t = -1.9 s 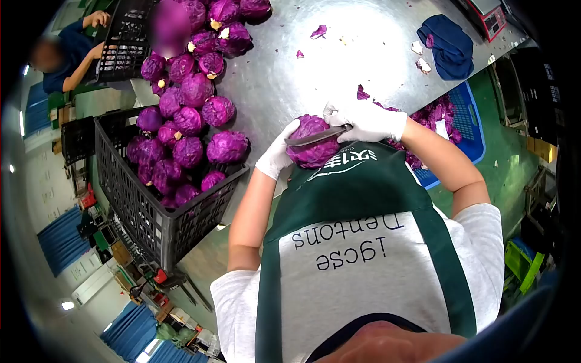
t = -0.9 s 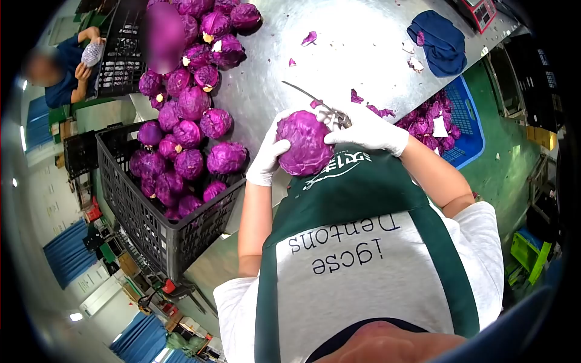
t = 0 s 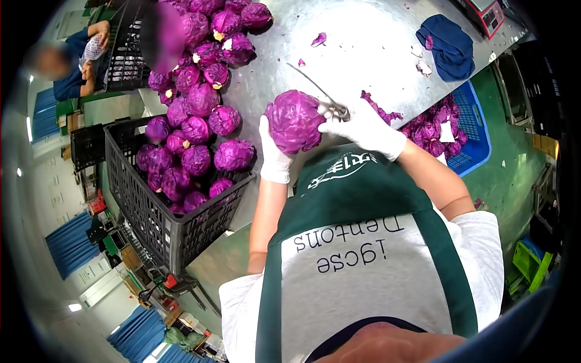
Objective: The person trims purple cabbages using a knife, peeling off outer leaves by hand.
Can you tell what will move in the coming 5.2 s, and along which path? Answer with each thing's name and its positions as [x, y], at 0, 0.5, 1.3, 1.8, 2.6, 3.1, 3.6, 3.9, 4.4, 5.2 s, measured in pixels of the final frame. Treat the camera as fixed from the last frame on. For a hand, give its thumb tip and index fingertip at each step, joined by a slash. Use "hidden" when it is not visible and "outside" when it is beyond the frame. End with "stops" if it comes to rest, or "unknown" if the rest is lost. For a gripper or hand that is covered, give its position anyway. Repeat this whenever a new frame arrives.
curved knife: [327, 97] [336, 97] [312, 107] [340, 91] [382, 98] [324, 125] [382, 108] [353, 87] [340, 75] [326, 62]
round purple cabbage: [295, 122] [296, 119] [296, 113] [275, 105] [268, 100] [267, 99] [271, 133] [326, 94] outside outside
pile of cabbage leaf scraps: [381, 111] [381, 111] [381, 111] [381, 111] [381, 111] [381, 111] [381, 111] [381, 111] [381, 111] [336, 96]
left hand: [258, 113]/[289, 98] [259, 109]/[286, 97] [277, 106]/[280, 94] [244, 108]/[267, 90] [299, 103]/[285, 85] [261, 105]/[284, 86] [246, 124]/[266, 105] [291, 79]/[305, 76] [320, 86]/[307, 70] [372, 119]/[374, 113]
right hand: [322, 128]/[319, 113] [328, 120]/[329, 113] [325, 126]/[315, 108] [338, 118]/[331, 92] [368, 115]/[364, 99] [315, 134]/[314, 124] [372, 131]/[363, 100] [340, 110]/[337, 82] outside [332, 78]/[334, 66]

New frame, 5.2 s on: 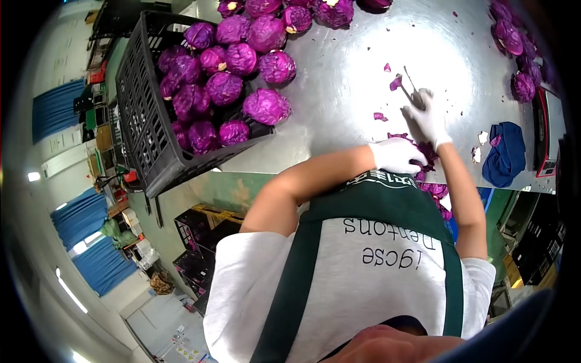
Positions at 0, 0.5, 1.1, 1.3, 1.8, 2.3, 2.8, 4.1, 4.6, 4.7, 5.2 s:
curved knife: [413, 89] [455, 178] [468, 153] [450, 163] [407, 152] [404, 155] [419, 129] [394, 97] [420, 96] [412, 105] [428, 113]
leafy purple cabbage: [266, 106] [269, 107] [330, 115] [374, 124] [391, 146] [393, 148] [395, 138] [378, 104] [387, 108] [381, 105] [384, 118]
left hand: [417, 171]/[421, 165] [267, 91]/[235, 101] [306, 106]/[324, 98] [366, 126]/[361, 93] [390, 169]/[387, 114] [396, 171]/[391, 126] [397, 160]/[389, 118] [382, 91]/[368, 83] [394, 108]/[372, 85] [383, 104]/[367, 81] [385, 120]/[379, 94]
right hand: [408, 107]/[416, 97] [444, 188]/[450, 180] [450, 160]/[457, 150] [441, 165]/[445, 150] [411, 174]/[413, 157] [412, 176]/[413, 172] [412, 140]/[414, 124] [397, 110]/[405, 95] [418, 97]/[414, 96] [407, 108]/[408, 101] [416, 117]/[427, 100]

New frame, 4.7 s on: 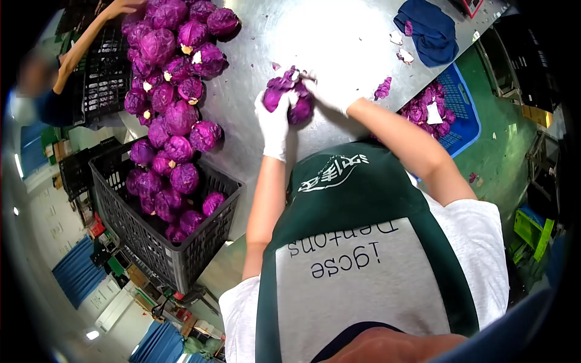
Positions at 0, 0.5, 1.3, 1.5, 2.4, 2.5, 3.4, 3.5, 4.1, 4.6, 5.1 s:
curved knife: [307, 75] [322, 69] [304, 71] [322, 44] [327, 44] [331, 62] [318, 121] [317, 113] [318, 106] [366, 63] [316, 96]
leafy purple cabbage: [289, 98] [297, 106] [305, 102] [307, 110] [316, 115] [317, 115] [319, 118] [319, 117] [316, 121] [316, 119] [321, 119]
left hand: [287, 96]/[265, 91] [298, 107]/[278, 93] [315, 111]/[288, 90] [316, 122]/[291, 97] [323, 134]/[301, 103] [324, 133]/[302, 101] [324, 136]/[315, 99] [326, 137]/[313, 99] [319, 139]/[305, 102] [317, 140]/[303, 103] [324, 140]/[308, 103]
right hand: [304, 82]/[303, 76] [313, 81]/[313, 60] [319, 80]/[316, 76] [333, 57]/[334, 49] [345, 60]/[332, 47] [347, 72]/[330, 57] [334, 119]/[327, 113] [334, 116]/[328, 110] [335, 115]/[324, 106] [356, 68]/[351, 61] [329, 119]/[335, 101]

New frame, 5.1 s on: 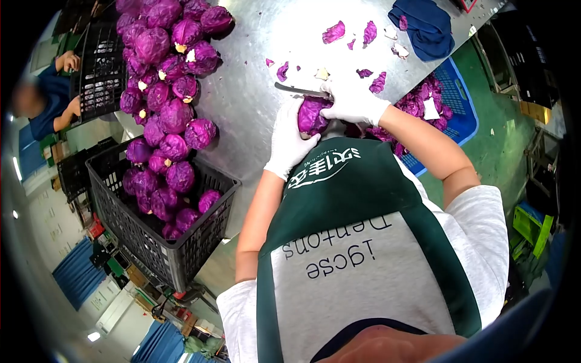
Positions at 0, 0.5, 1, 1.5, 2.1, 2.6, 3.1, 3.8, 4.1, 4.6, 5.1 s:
curved knife: [309, 92] [350, 83] [317, 99] [310, 110] [315, 95] [360, 33] [394, 68] [279, 77] [336, 134] [258, 77] [287, 63]
leafy purple cabbage: [314, 114] [319, 116] [311, 119] [302, 124] [284, 126] [263, 128] [223, 133] [242, 117] [222, 111] [228, 103] [236, 106]
large purple cabbage leaf: hidden hidden hidden hidden hidden [323, 82] [367, 61] [419, 59] stops
left hand: [318, 135]/[301, 98] [316, 135]/[303, 98] [320, 136]/[295, 102] [313, 138]/[288, 108] [295, 141]/[268, 106] [284, 150]/[230, 106] [206, 152]/[215, 123] [213, 124]/[238, 97] [202, 120]/[217, 97] [215, 115]/[227, 91] [248, 115]/[203, 110]
right hand: [323, 114]/[329, 96] [343, 92]/[346, 90] [334, 114]/[326, 103] [323, 117]/[317, 108] [308, 114]/[306, 112] [348, 58]/[346, 56] [375, 78]/[376, 78] [276, 120]/[276, 100] [330, 166]/[318, 150] [256, 110]/[260, 81] [269, 97]/[269, 80]

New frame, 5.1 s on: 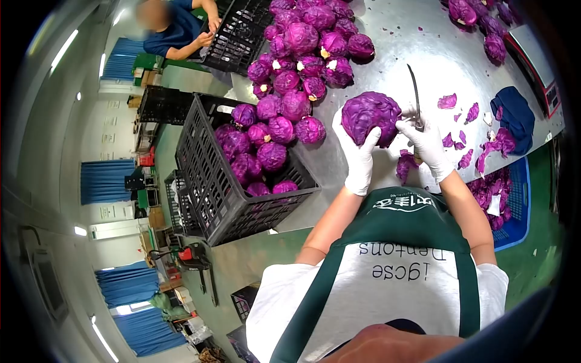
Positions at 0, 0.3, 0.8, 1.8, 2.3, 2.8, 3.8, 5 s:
curved knife: [418, 107] [415, 106] [421, 123] [434, 124] [407, 131] [455, 151] [407, 129] [404, 131]
leafy purple cabbage: [371, 119] [374, 121] [361, 116] [374, 126] [391, 137] [379, 131] [380, 139] [379, 147]
left hand: [379, 129]/[343, 109] [389, 134]/[346, 108] [365, 125]/[338, 113] [387, 139]/[349, 110] [395, 153]/[383, 123] [384, 144]/[361, 113] [381, 144]/[411, 151] [359, 150]/[367, 132]
right hand: [397, 125]/[400, 114] [400, 125]/[401, 114] [409, 140]/[408, 135] [417, 138]/[412, 131] [408, 149]/[415, 141] [444, 181]/[435, 166] [401, 124]/[396, 126] [401, 157]/[398, 144]

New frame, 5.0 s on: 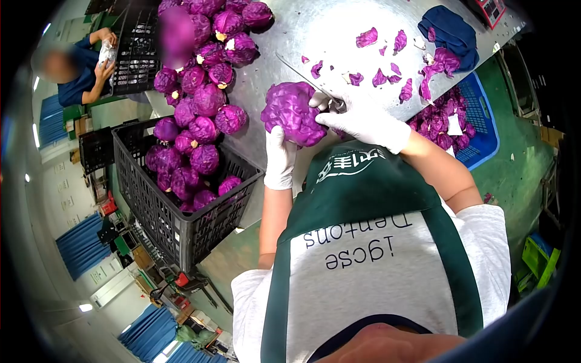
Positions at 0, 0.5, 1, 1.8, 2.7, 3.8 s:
curved knife: [316, 86] [327, 84] [329, 73] [319, 85] [324, 79] [330, 99]
leafy purple cabbage: [294, 113] [290, 111] [296, 110] [296, 112] [301, 111] [312, 114]
left hand: [273, 125]/[281, 101] [283, 130]/[266, 98] [270, 125]/[281, 99] [269, 126]/[284, 99] [258, 112]/[296, 94] [299, 112]/[316, 117]
right hand: [321, 116]/[314, 103] [320, 107]/[314, 97] [319, 104]/[312, 100] [317, 113]/[313, 101] [320, 101]/[310, 91] [324, 112]/[318, 95]

